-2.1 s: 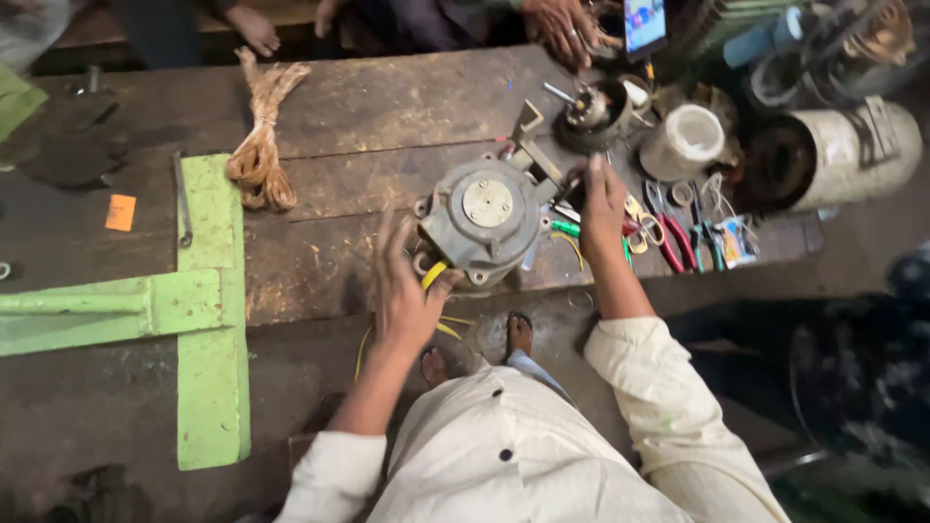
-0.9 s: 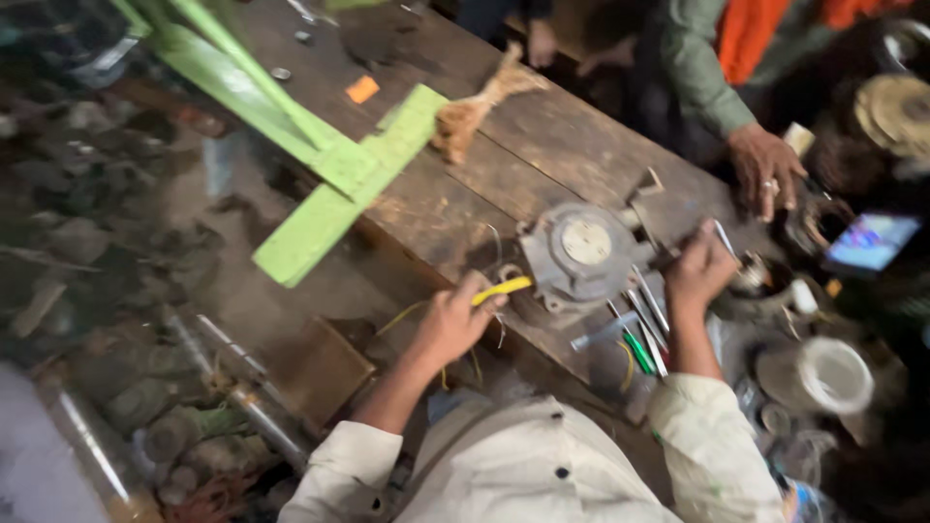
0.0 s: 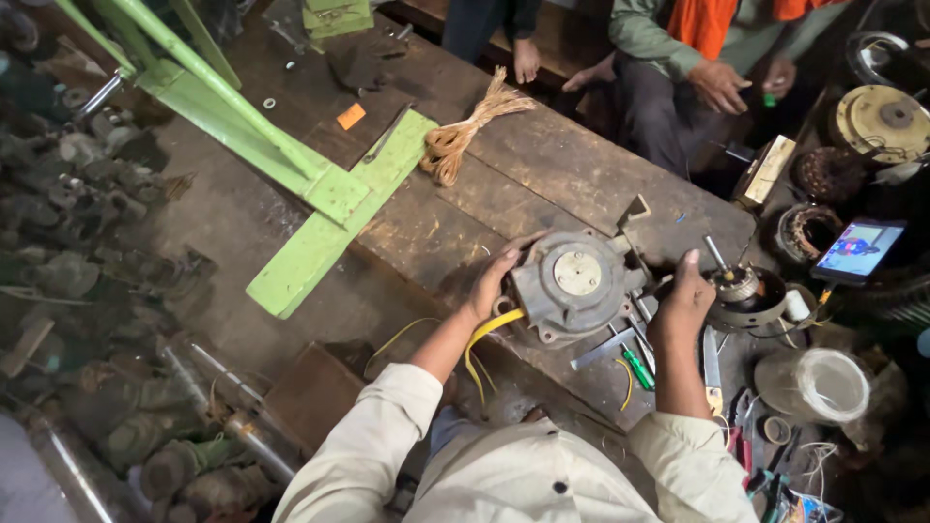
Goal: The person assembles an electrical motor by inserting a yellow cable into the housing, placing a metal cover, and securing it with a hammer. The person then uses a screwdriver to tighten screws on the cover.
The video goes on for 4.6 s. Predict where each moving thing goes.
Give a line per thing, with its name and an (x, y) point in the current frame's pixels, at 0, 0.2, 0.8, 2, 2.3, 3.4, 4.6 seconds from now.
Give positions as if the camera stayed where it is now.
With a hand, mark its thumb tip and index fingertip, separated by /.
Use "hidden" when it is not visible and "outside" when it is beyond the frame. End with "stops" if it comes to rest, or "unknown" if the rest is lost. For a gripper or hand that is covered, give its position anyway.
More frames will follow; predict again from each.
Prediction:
grey electric motor with round cover and bracket: (573, 282) (575, 280) (575, 275) (568, 288) (573, 288) (554, 303) (555, 269)
yellow cable: (490, 327) (490, 327) (490, 327) (521, 344) (530, 351) (517, 373) (515, 352)
left hand: (516, 256)/(546, 240) (512, 251)/(548, 234) (504, 263)/(525, 237) (499, 340)/(489, 336) (520, 367)/(503, 360) (606, 330)/(605, 315) (527, 223)/(535, 209)
right hand: (696, 261)/(661, 270) (694, 260)/(662, 282) (681, 221)/(648, 240) (674, 219)/(648, 233) (625, 342)/(610, 353) (506, 375)/(498, 390) (527, 219)/(560, 154)

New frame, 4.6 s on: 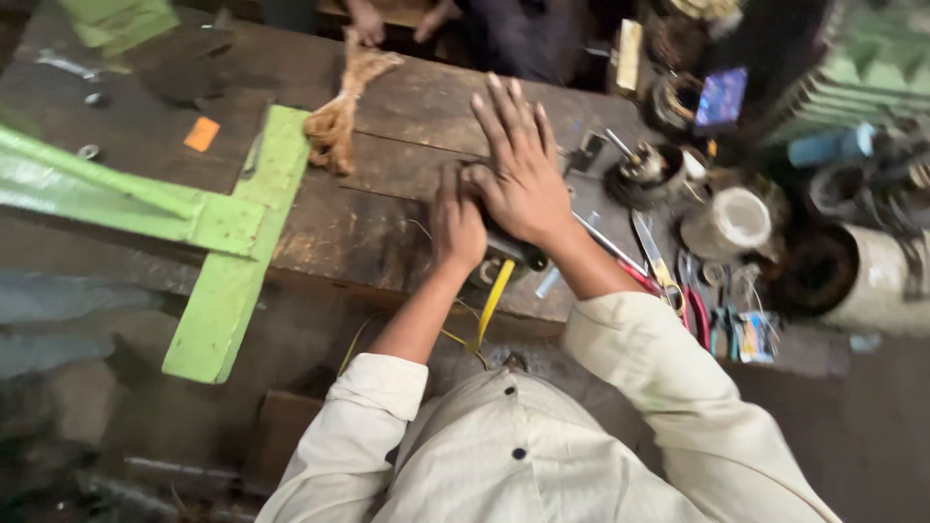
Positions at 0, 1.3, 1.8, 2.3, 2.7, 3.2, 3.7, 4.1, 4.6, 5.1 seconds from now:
grey electric motor with round cover and bracket: (509, 211) (523, 234) (524, 229) (526, 216) (526, 216) (526, 216) (529, 220) (521, 214) (510, 208) (507, 207)
left hand: (468, 175)/(468, 159) (320, 331)/(288, 320) (395, 242)/(374, 223) (421, 326)/(410, 303) (423, 365)/(410, 345) (356, 316)/(335, 299) (250, 260)/(244, 247) (247, 202)/(235, 195) (229, 139)/(210, 120) (197, 108)/(174, 112)
right hand: (473, 168)/(482, 88) (493, 200)/(489, 162) (511, 182)/(504, 150) (567, 174)/(568, 112) (614, 219)/(627, 155) (628, 248)/(638, 202) (561, 227)/(570, 183) (529, 188)/(535, 160) (524, 193)/(527, 179) (523, 200)/(521, 195)

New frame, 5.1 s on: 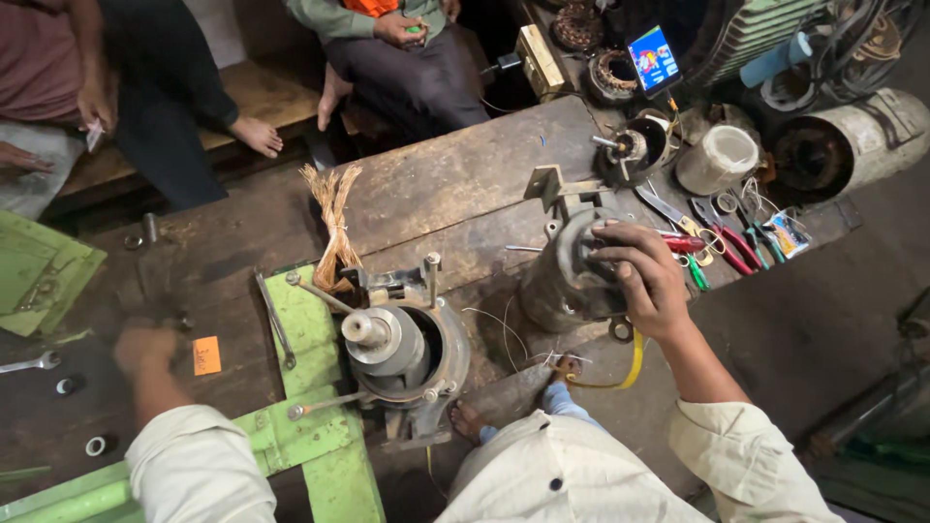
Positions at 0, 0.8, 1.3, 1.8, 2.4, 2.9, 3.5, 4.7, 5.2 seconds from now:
grey electric motor with round cover and bracket: (581, 269) (582, 278) (622, 280) (673, 314) (580, 268) (574, 273) (574, 273) (571, 273) (578, 267)
metal hammer: (151, 298) (147, 288) outside (698, 377) (702, 295) (682, 281) (632, 329) (618, 328) (883, 232)
left hand: (165, 311)/(139, 329) (189, 315)/(171, 306) outside (683, 400)/(677, 365) (534, 302)/(515, 288) (530, 303)/(505, 283) stops
right hand: (617, 265)/(599, 256) (614, 272)/(596, 263) (660, 269)/(667, 216) (720, 342)/(691, 305) (753, 335)/(727, 289) (730, 332)/(709, 298) (714, 357)/(682, 318) (683, 364)/(647, 326) (894, 347)/(922, 301)

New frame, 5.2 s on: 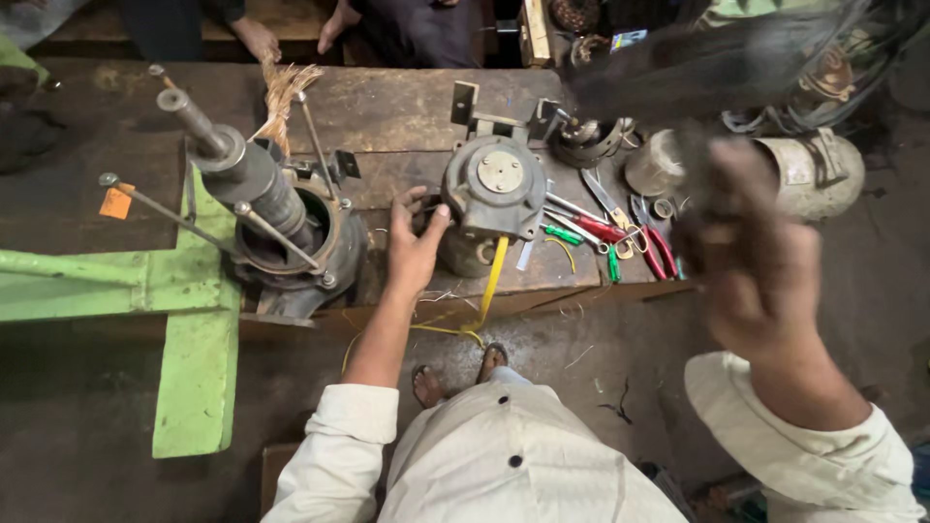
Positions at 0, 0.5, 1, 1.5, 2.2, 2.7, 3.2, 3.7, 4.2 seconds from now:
metal hammer: (690, 94) (577, 113) (525, 192) (678, 2) (585, 3) outside outside outside (625, 66)
left hand: (444, 212)/(426, 191) (442, 208)/(426, 188) (445, 206)/(431, 186) (454, 157)/(432, 137) (461, 156)/(423, 135) (463, 159)/(424, 138) (463, 154)/(425, 134) (460, 157)/(424, 139) (452, 157)/(449, 156)
right hand: (693, 235)/(705, 163) (636, 222)/(621, 149) (582, 245)/(565, 204) (691, 72)/(696, 16) (602, 79)/(588, 35) (628, 44)/outside (668, 7)/outside (638, 42)/outside (646, 162)/(647, 107)

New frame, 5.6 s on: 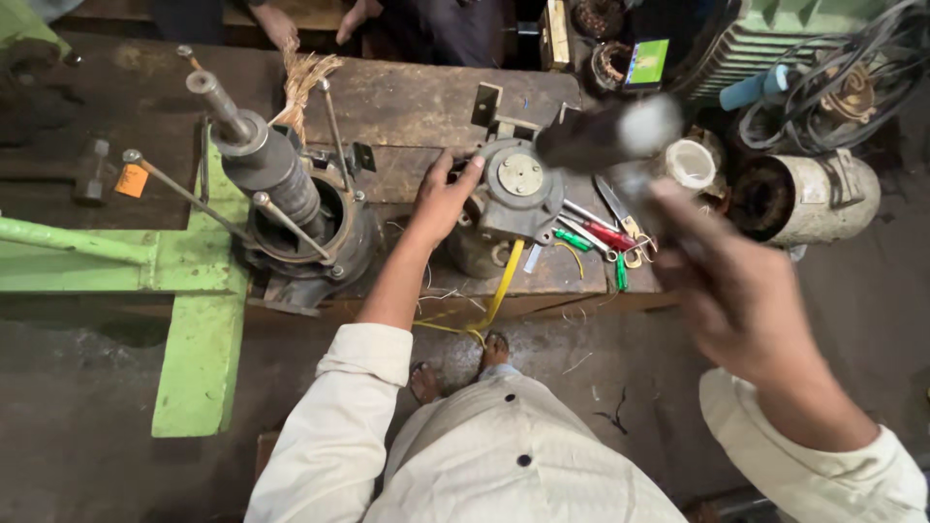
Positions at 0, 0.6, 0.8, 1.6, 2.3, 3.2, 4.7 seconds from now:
metal hammer: (622, 153) (656, 147) (529, 205) (764, 91) (676, 93) (624, 97) (684, 184)
left hand: (477, 160)/(472, 153) (479, 159)/(474, 152) (480, 156)/(477, 150) (477, 161)/(476, 157) (478, 160)/(477, 154) (452, 180)/(443, 169) (468, 221)/(449, 213)
right hand: (671, 259)/(670, 193) (681, 250)/(690, 194) (579, 274)/(561, 216) (707, 171)/(696, 156) (705, 184)/(707, 125) (652, 183)/(657, 134) (668, 265)/(666, 209)

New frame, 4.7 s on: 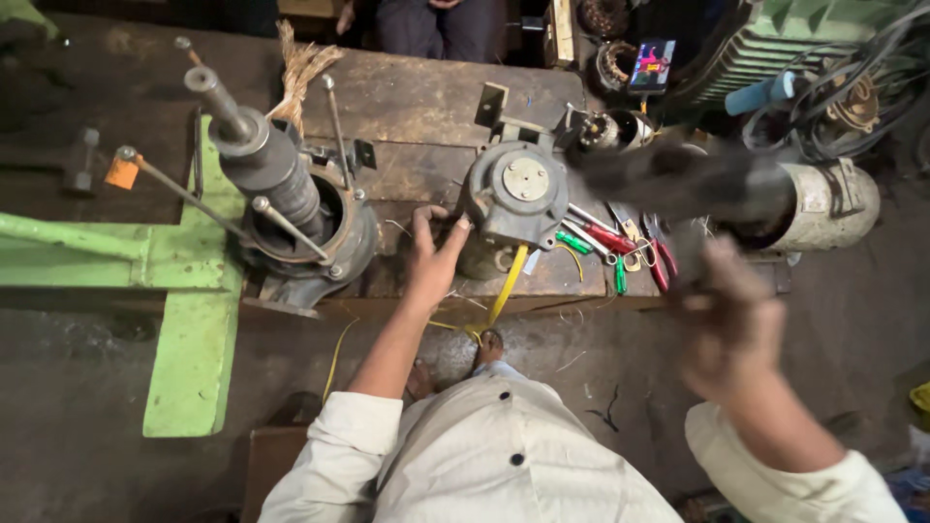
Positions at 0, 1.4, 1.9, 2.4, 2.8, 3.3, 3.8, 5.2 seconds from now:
grey electric motor with round cover and bracket: (516, 196) (502, 206) (497, 218) (483, 220) (485, 213) (491, 218) stops
metal hammer: (683, 196) (635, 211) (587, 230) (545, 212) (537, 201) stops
smartphone with lit screen: (651, 67) (651, 67) (651, 67) (651, 67) (651, 67) (651, 67) (650, 52) (643, 42)
left hand: (464, 224)/(444, 216) (450, 234)/(446, 209) (448, 248)/(443, 224) (437, 248)/(424, 231) (438, 234)/(429, 216) stops
right hand: (665, 277)/(665, 222) (655, 267)/(662, 231) (623, 257)/(615, 228) (592, 238)/(580, 214) (592, 199)/(588, 184) (633, 106)/(634, 107) (650, 94)/(658, 94) (638, 87)/(652, 89)

